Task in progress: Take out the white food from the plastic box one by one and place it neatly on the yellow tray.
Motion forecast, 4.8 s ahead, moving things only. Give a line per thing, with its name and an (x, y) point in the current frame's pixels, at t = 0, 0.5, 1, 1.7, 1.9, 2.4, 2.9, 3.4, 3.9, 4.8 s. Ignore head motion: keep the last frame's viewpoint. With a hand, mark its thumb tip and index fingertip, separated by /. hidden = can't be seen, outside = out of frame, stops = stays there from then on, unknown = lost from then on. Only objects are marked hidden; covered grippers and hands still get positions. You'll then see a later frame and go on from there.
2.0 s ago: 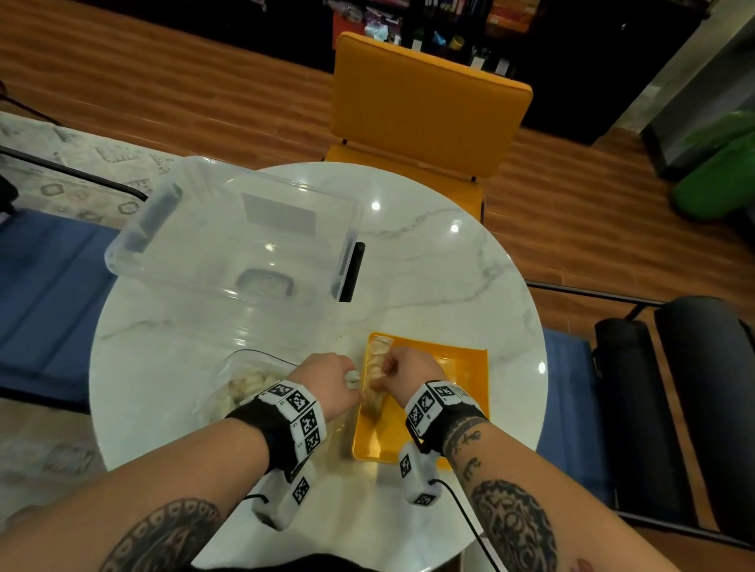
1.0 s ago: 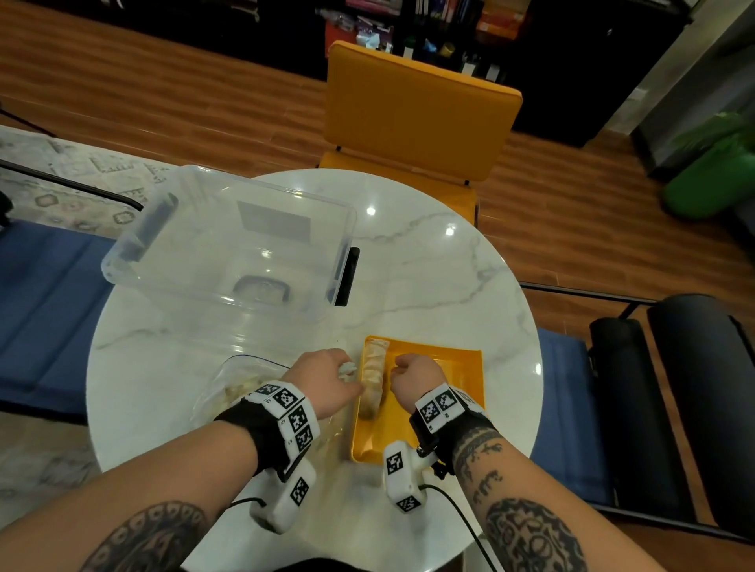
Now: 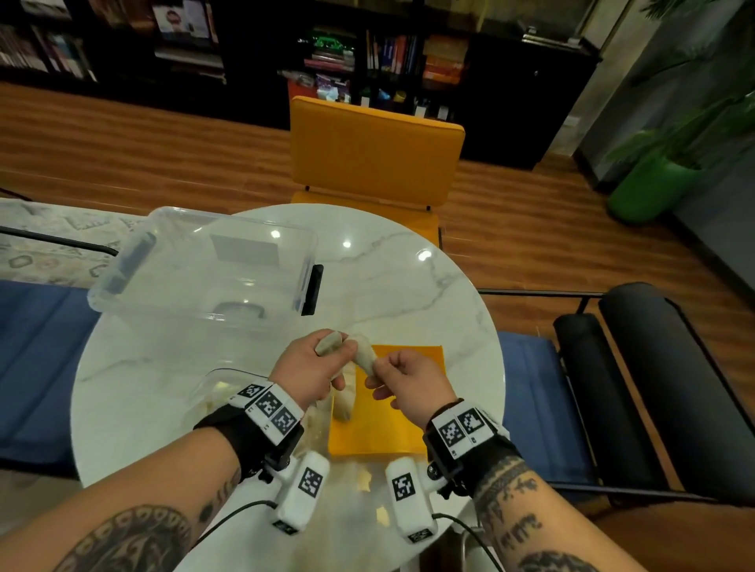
white dumpling: (363, 355) (363, 381) (356, 419) (345, 413) (341, 418) (341, 418) (341, 418) (341, 418) (341, 418) hidden
white dumpling: (329, 342) (342, 367) (313, 368) (320, 380) (317, 369) (335, 368) (371, 346) (361, 377) (372, 375) (342, 426)
left hand: (352, 340)/(353, 342) (361, 378)/(364, 354) (328, 368)/(318, 382) (330, 390)/(324, 385) (326, 386)/(321, 369) (348, 397)/(344, 368) (364, 353)/(364, 366) (372, 375)/(365, 361) (371, 382)/(355, 387) (333, 417)/(328, 406)
right hand: (377, 358)/(376, 367) (367, 357)/(366, 358) (358, 404)/(359, 403) (346, 399)/(344, 390) (342, 380)/(346, 373) (330, 363)/(336, 364) (382, 335)/(381, 339) (360, 384)/(365, 367) (369, 371)/(372, 355) (343, 415)/(343, 409)

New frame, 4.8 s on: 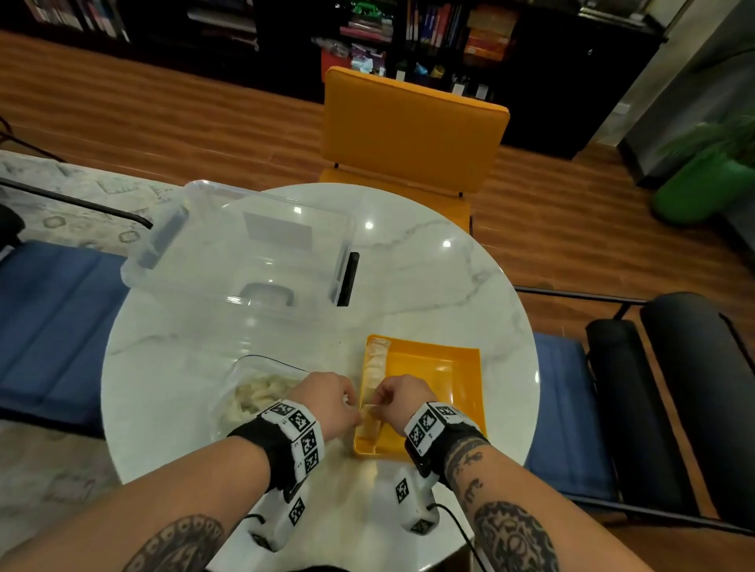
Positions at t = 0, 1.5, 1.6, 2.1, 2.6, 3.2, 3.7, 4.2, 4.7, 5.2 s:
white dumpling: hidden (399, 371) (413, 366) (409, 386) (399, 400) (370, 422) (369, 426) (368, 435) stops
white dumpling: hidden hidden hidden hidden hidden hidden hidden (351, 385) (417, 368) (411, 386)
left hand: (362, 413)/(357, 401) (404, 394)/(393, 342) (398, 379)/(393, 357) (409, 380)/(413, 355) (389, 386)/(392, 352) (359, 419)/(357, 405) (358, 418)/(357, 407) (337, 312)/(375, 341) (407, 359)/(411, 354) (408, 369)/(414, 360)
right hand: (371, 411)/(372, 405) (406, 360)/(413, 367) (425, 355)/(430, 363) (407, 387)/(414, 352) (399, 391)/(395, 385) (378, 410)/(373, 410) (370, 420)/(386, 399) (356, 392)/(369, 382) (424, 364)/(427, 369) (424, 386)/(432, 353)

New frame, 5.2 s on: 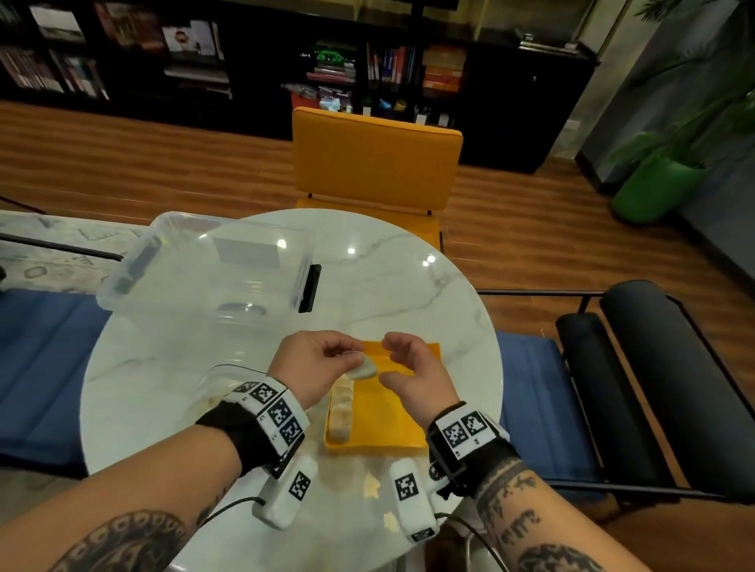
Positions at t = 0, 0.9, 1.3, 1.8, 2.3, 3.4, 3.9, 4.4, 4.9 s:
white dumpling: (361, 369) (346, 392) (341, 429) (341, 433) (337, 441) stops
white dumpling: hidden hidden hidden hidden hidden hidden hidden (278, 396) (333, 393)
left hand: (362, 358)/(365, 349) (338, 381)/(341, 349) (325, 395)/(325, 382) (317, 399)/(325, 391) (317, 382)/(323, 380) (271, 409)/(275, 403) (236, 390)/(238, 391) (278, 386)/(281, 379) (341, 374)/(339, 376)
right hand: (380, 374)/(384, 343) (357, 380)/(357, 382) (343, 420)/(340, 417) (340, 415)/(346, 407) (366, 413)/(366, 415) (366, 437)/(368, 447) (366, 436)/(367, 448) (364, 438)/(369, 451) (337, 394)/(340, 376)

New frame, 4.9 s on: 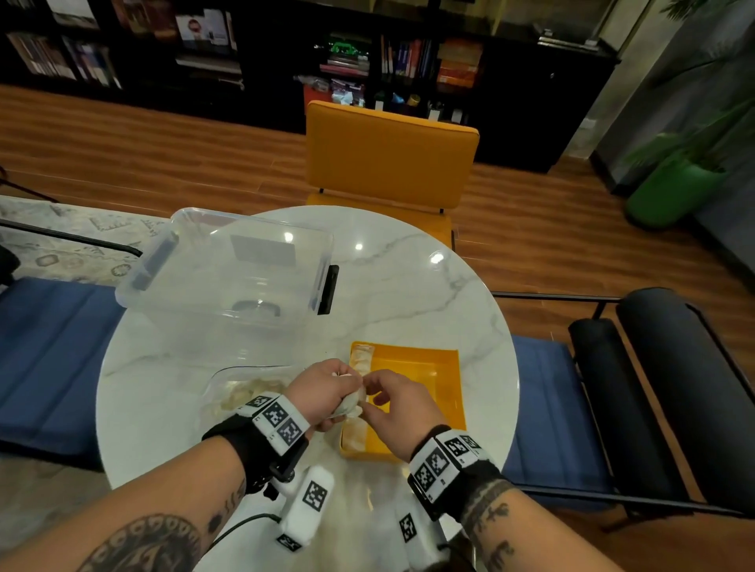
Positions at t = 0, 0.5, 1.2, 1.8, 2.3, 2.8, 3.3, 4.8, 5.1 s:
white dumpling: (352, 399) (373, 375) (386, 366) (383, 363) (383, 353) stops
white dumpling: hidden (337, 397) hidden hidden hidden (369, 380) (386, 380) (379, 383) (384, 367)
white dumpling: hidden hidden hidden hidden hidden hidden (356, 362) (349, 372) (337, 377)
left hand: (360, 380)/(358, 382) (366, 360)/(366, 362) (353, 364)/(340, 355) (352, 370)/(347, 366) (348, 337)/(347, 351) (373, 340)/(373, 352) (383, 371)/(382, 360) (373, 376)/(369, 376) (354, 377)/(346, 370)
right hand: (356, 400)/(359, 381) (378, 384)/(381, 385) (387, 370)/(391, 370) (382, 360)/(392, 365) (364, 354)/(365, 370) (378, 375)/(385, 373) (400, 374)/(400, 363) (378, 387)/(383, 393) (380, 370)/(387, 374)

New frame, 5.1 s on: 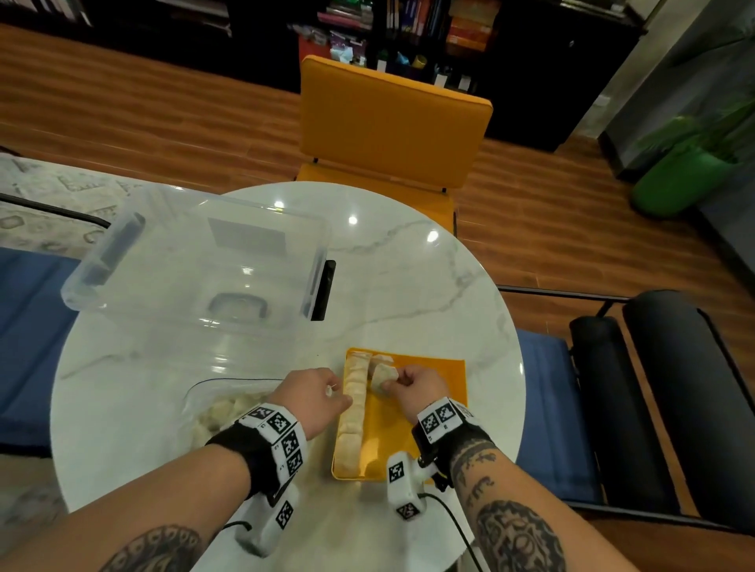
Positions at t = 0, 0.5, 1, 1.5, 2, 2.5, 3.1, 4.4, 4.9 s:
white dumpling: (330, 390) (332, 392) (330, 391) (369, 378) (410, 384) (404, 397) (383, 410) (379, 382) (380, 382)
white dumpling: hidden hidden hidden (345, 370) (360, 380) (359, 394) (354, 404) (330, 393) (334, 387)
left hand: (350, 392)/(341, 381) (350, 395)/(341, 386) (351, 392)/(342, 384) (358, 393)/(366, 360) (395, 382)/(392, 376) (388, 394)/(386, 397) (386, 410)/(390, 414) (346, 392)/(339, 380) (357, 391)/(338, 349)
right hand: (379, 380)/(386, 384) (385, 370)/(396, 371) (388, 363)/(392, 367) (371, 385)/(369, 375) (417, 391)/(422, 394) (413, 394)/(423, 399) (377, 407)/(386, 400) (380, 382)/(398, 381) (380, 383)/(395, 384)

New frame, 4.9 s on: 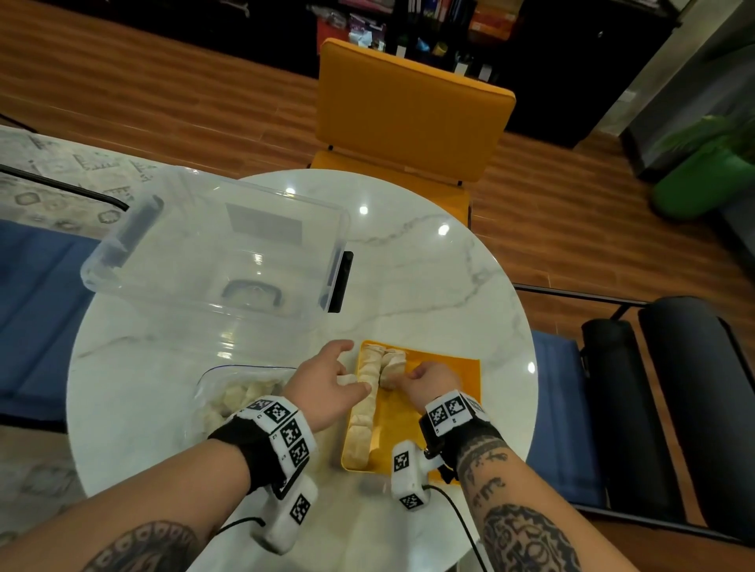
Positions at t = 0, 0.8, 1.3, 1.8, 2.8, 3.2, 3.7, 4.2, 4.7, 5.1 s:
white dumpling: (347, 380) (418, 401) (402, 391) (404, 381) (390, 389) stops
left hand: (370, 385)/(352, 341) (410, 405)/(403, 409) (397, 404)/(386, 407) (361, 396)/(351, 378) (358, 395)/(355, 379) (256, 404)/(262, 394) (286, 431)/(284, 386) (270, 407)/(267, 404) (287, 407)/(279, 421) (285, 390)/(258, 401)
right hand: (392, 377)/(407, 380) (428, 381)/(427, 388) (397, 410)/(408, 415) (400, 393)/(413, 397) (404, 398)/(408, 397) (385, 458)/(395, 475) (386, 455)/(395, 477) (386, 455)/(398, 486) (387, 455)/(395, 484) (385, 452)/(391, 469)

